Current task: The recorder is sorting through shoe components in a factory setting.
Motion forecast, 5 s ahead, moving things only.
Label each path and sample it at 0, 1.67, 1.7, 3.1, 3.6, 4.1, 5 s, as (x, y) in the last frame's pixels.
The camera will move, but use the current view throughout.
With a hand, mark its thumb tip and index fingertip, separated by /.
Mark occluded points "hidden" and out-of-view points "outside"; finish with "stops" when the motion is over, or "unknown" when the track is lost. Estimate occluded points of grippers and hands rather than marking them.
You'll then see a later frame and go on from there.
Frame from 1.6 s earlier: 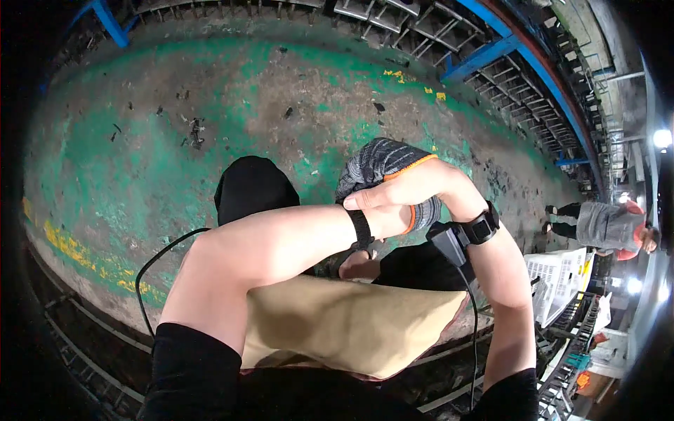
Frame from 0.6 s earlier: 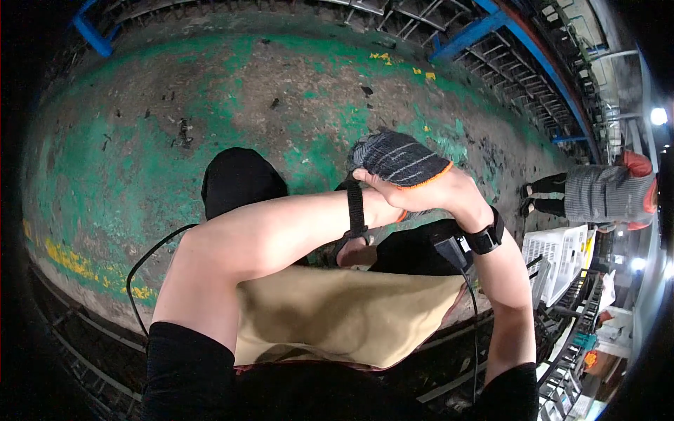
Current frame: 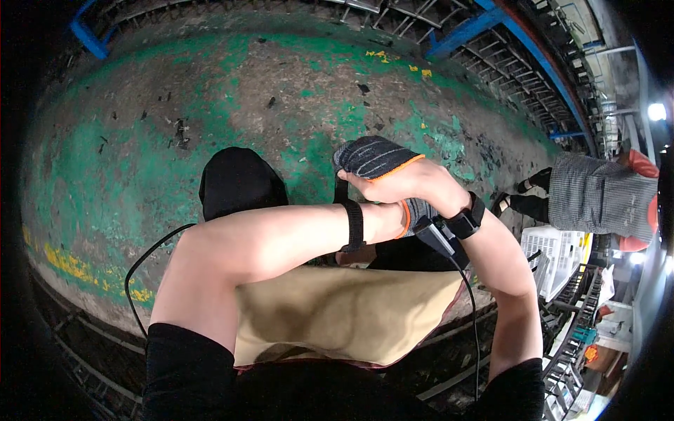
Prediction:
left hand: (372, 225)/(379, 214) (393, 220)/(402, 209) (392, 221)/(401, 210) (450, 135)/(443, 138) (437, 97)/(435, 91) (452, 132)/(451, 123) (438, 62)/(434, 68)
right hand: (349, 178)/(357, 177) (356, 182)/(366, 178) (355, 181)/(365, 177) (492, 98)/(488, 92) (449, 119)/(441, 118) (450, 110)/(454, 113) (446, 112)/(440, 119)

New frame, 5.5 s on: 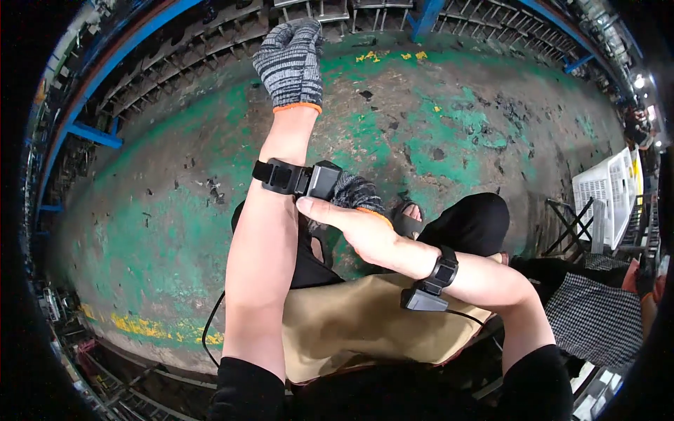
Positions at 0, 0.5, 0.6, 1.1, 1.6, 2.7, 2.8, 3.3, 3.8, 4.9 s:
left hand: (311, 22)/(311, 24) (337, 28)/(327, 27) (343, 29)/(334, 27) (362, 45)/(352, 43) (351, 61)/(354, 62) (346, 80)/(337, 80) (349, 82)/(339, 79) (347, 67)/(341, 67) (343, 52)/(341, 53) (333, 42)/(345, 40)
right hand: (308, 200)/(298, 214) (312, 184)/(302, 188) (316, 178)/(306, 181) (322, 170)/(315, 174) (317, 176)/(310, 172) (318, 167)/(314, 165) (320, 168)/(315, 167) (321, 177)/(314, 169) (328, 176)/(317, 169) (333, 190)/(321, 190)

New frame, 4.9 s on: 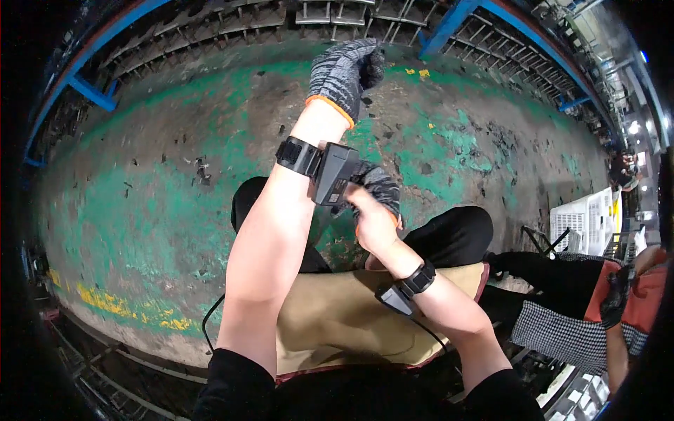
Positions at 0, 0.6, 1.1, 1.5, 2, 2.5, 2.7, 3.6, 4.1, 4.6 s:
left hand: (369, 47)/(381, 48) (352, 41)/(356, 44) (342, 32)/(349, 31) (342, 33)/(349, 32) (337, 33)/(349, 31) (421, 102)/(419, 98) (436, 132)/(435, 123) (463, 178)/(462, 171) (448, 164)/(449, 158) (449, 177)/(451, 171)
right hand: (344, 184)/(331, 183) (316, 186)/(322, 172) (313, 184)/(319, 171) (328, 176)/(329, 171) (341, 168)/(343, 155) (466, 84)/(457, 87) (421, 117)/(428, 119) (401, 155)/(391, 146) (368, 162)/(347, 167) (382, 151)/(362, 146)

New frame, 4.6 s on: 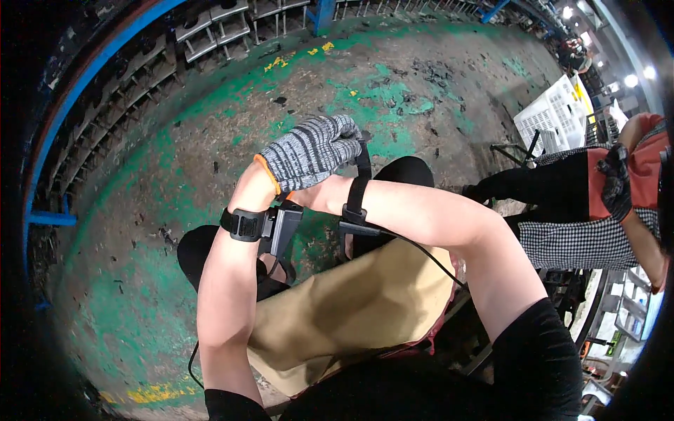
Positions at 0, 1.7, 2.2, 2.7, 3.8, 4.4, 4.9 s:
left hand: (351, 149)/(353, 142) (362, 161)/(368, 148) (369, 168)/(377, 157) (324, 106)/(321, 88) (398, 160)/(382, 143) (392, 158)/(374, 141) (394, 155)/(376, 133)
right hand: (282, 154)/(263, 158) (422, 229)/(408, 228) (359, 187)/(343, 183) (271, 114)/(267, 116) (323, 71)/(337, 75) (317, 89)/(328, 85) (331, 66)/(333, 82)

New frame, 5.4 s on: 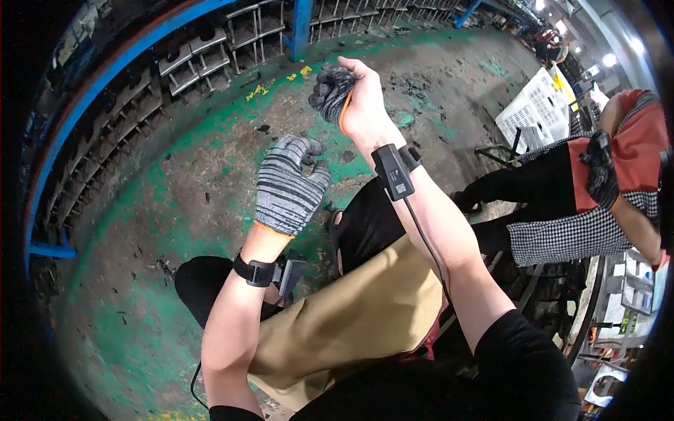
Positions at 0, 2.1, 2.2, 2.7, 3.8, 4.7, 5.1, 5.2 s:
left hand: (317, 164)/(316, 149) (248, 122)/(242, 122) (241, 113)/(235, 114) (238, 138)/(231, 137) (347, 192)/(329, 177) (349, 192)/(341, 172) (347, 187)/(344, 168) (341, 175)/(330, 147)
right hand: (339, 62)/(329, 70) (282, 120)/(295, 123) (273, 124)/(288, 124) (267, 134)/(275, 131) (281, 155)/(281, 148) (289, 141)/(291, 136) (286, 137)/(286, 130) (279, 132)/(285, 132)

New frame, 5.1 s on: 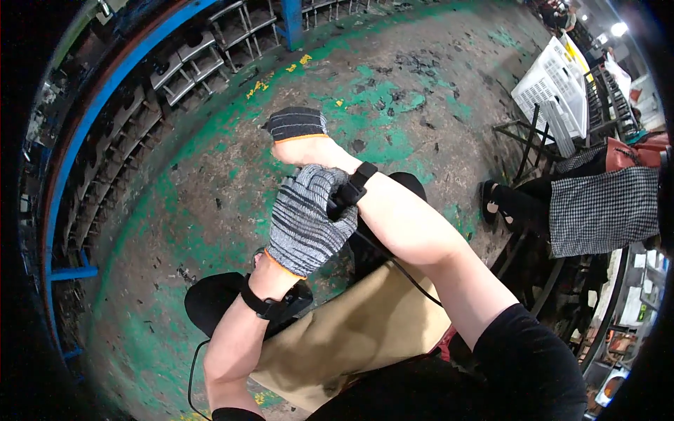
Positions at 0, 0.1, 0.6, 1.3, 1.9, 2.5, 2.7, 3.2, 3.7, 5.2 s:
left hand: (347, 206)/(341, 185) (337, 195)/(322, 165) (237, 145)/(237, 138) (254, 136)/(257, 136) (262, 154)/(256, 138) (257, 151)/(255, 137) (259, 153)/(255, 137) (257, 150)/(254, 138) (260, 152)/(257, 138) (255, 142)/(257, 141)
right hand: (281, 146)/(281, 138) (273, 143)/(279, 141) (243, 119)/(244, 132) (248, 120)/(241, 139) (249, 125)/(242, 140) (248, 124)/(237, 138) (249, 125)/(237, 139) (250, 126)/(238, 133) (248, 125)/(241, 141) (248, 127)/(241, 142)

